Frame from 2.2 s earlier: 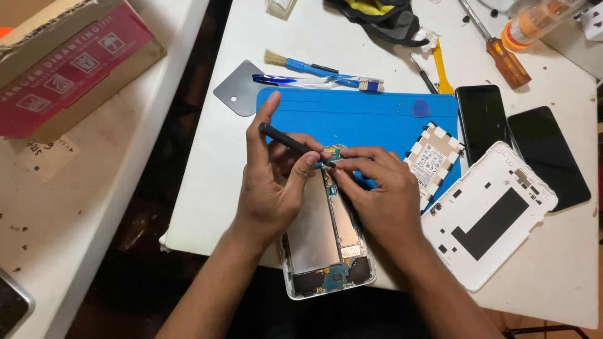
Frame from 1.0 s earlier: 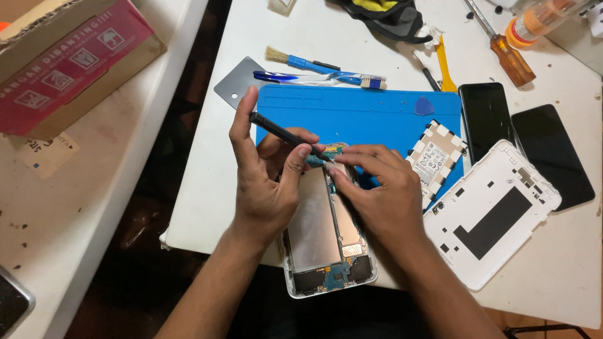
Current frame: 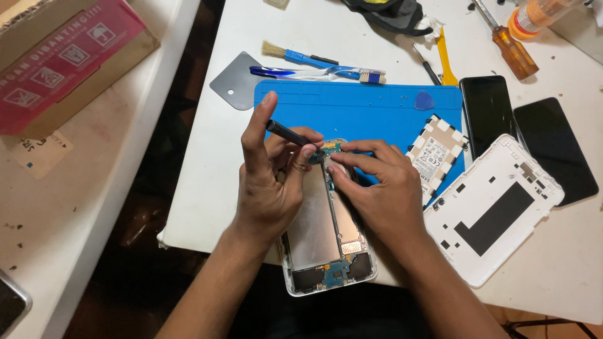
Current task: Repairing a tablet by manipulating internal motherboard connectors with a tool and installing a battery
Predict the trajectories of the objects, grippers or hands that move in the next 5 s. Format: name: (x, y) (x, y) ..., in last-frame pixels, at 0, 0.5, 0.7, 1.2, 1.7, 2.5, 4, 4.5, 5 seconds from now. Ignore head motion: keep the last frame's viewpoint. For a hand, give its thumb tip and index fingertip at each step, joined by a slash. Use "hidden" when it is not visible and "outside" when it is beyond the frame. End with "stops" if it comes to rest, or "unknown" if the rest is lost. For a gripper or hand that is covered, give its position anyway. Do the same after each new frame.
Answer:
left hand: (311, 149)/(270, 101) (311, 150)/(264, 100) (312, 149)/(267, 99) (311, 151)/(259, 96) (312, 153)/(263, 96) (309, 152)/(261, 97) (308, 150)/(251, 95) (308, 147)/(256, 94) (307, 148)/(258, 93)

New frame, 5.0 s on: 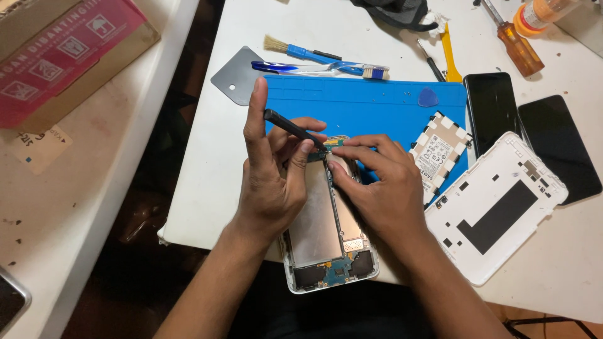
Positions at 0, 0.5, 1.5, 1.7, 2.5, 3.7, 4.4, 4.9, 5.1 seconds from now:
black precision screwdriver: (296, 131) (291, 128) (289, 130) (288, 131) (294, 128) (311, 124) (310, 124) (297, 120) (296, 121)
left hand: (309, 144)/(260, 87) (309, 143)/(251, 82) (307, 140)/(251, 81) (305, 139)/(251, 80) (313, 146)/(281, 93) (319, 148)/(307, 96) (317, 149)/(307, 96) (314, 140)/(291, 93) (315, 139)/(290, 92)

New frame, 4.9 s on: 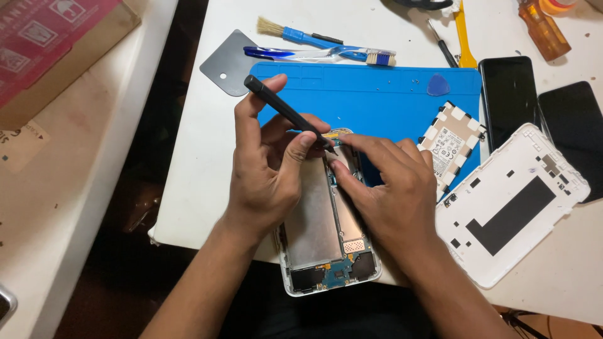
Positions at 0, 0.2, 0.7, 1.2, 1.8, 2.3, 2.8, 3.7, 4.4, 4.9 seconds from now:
black precision screwdriver: (290, 115) (290, 116) (292, 117) (292, 124) (297, 120) (297, 117) (299, 118) (307, 123) stops
left hand: (310, 136)/(283, 84) (311, 135)/(282, 83) (315, 138)/(286, 83) (317, 146)/(305, 117) (315, 141)/(306, 110) (316, 140)/(305, 107) (318, 140)/(308, 109) (319, 141)/(315, 115) stops
right hand: (336, 160)/(343, 141) (336, 161)/(335, 153) (339, 158)/(335, 153) (340, 157)/(337, 156) (336, 160)/(334, 157) (336, 159)/(335, 156) (336, 159)/(335, 156) (336, 161)/(332, 151) (336, 157)/(337, 147) (336, 158)/(338, 147)

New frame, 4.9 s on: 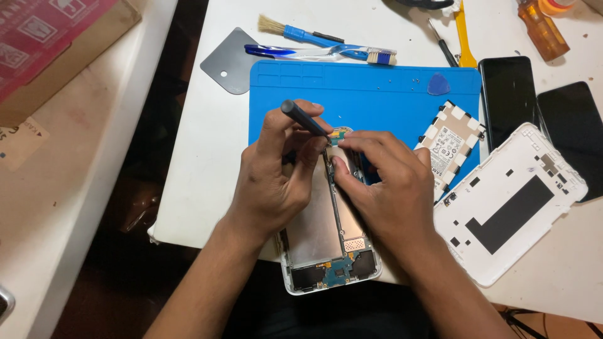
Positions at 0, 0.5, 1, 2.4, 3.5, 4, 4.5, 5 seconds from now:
black precision screwdriver: (306, 121) (293, 116) (294, 118) (294, 123) (308, 119) (310, 120) (312, 119) (320, 123)
left hand: (321, 142)/(317, 115) (317, 140)/(302, 106) (318, 143)/(302, 104) (320, 146)/(307, 118) (318, 138)/(314, 112) (320, 139)/(316, 116) (320, 141)/(319, 115) (324, 143)/(330, 123)
right hand: (336, 156)/(339, 145) (341, 158)/(341, 153) (339, 156)/(338, 155) (340, 156)/(339, 146) (336, 159)/(336, 154) (346, 156)/(339, 151) (343, 159)/(336, 150) (375, 134)/(358, 114)

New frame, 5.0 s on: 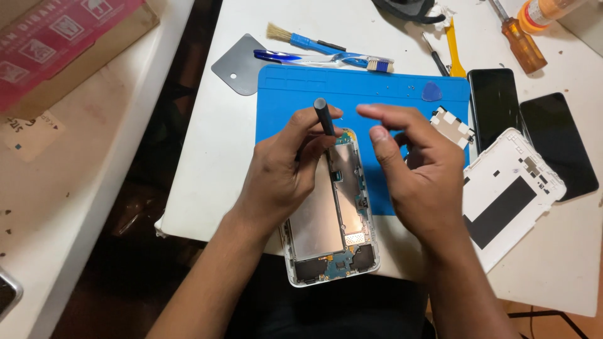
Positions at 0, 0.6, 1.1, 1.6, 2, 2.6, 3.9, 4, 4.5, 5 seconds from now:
black precision screwdriver: (326, 120) (336, 126) (333, 112) (285, 112) (293, 154) (292, 193) (297, 196) (298, 201) (338, 228) (342, 228)
left hand: (329, 139)/(336, 119) (335, 146)/(341, 117) (332, 136)/(343, 113) (317, 134)/(312, 119) (328, 175)/(322, 160) (324, 205)/(317, 188) (333, 212)/(322, 173) (331, 226)/(306, 169) (343, 241)/(343, 201) (343, 238)/(349, 205)
right hand: (376, 130)/(361, 112) (329, 110)/(332, 96) (341, 110)/(344, 76) (348, 168)/(346, 154) (351, 200)/(348, 186) (364, 214)/(362, 208) (370, 217)/(371, 196) (365, 231)/(364, 214) (358, 234)/(355, 221) (360, 233)/(354, 221)

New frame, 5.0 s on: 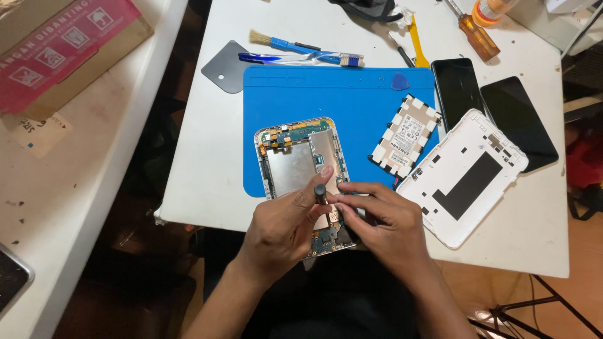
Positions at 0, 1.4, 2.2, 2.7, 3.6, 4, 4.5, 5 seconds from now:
black precision screwdriver: (322, 198) (323, 201) (326, 204) (330, 206) (331, 214) (323, 211) (340, 204) (330, 205)
left hand: (325, 210)/(325, 173) (320, 208)/(332, 190) (320, 208)/(335, 199) (335, 212)/(342, 197) (342, 209)/(355, 203) (337, 217)/(346, 207) (338, 199)/(350, 196) (341, 199)/(348, 180)
right hand: (341, 206)/(335, 194) (324, 199)/(310, 185) (326, 203)/(321, 185) (328, 201)/(331, 188) (317, 207)/(325, 189) (318, 202)/(320, 187) (321, 199)/(334, 183) (322, 196)/(325, 176)

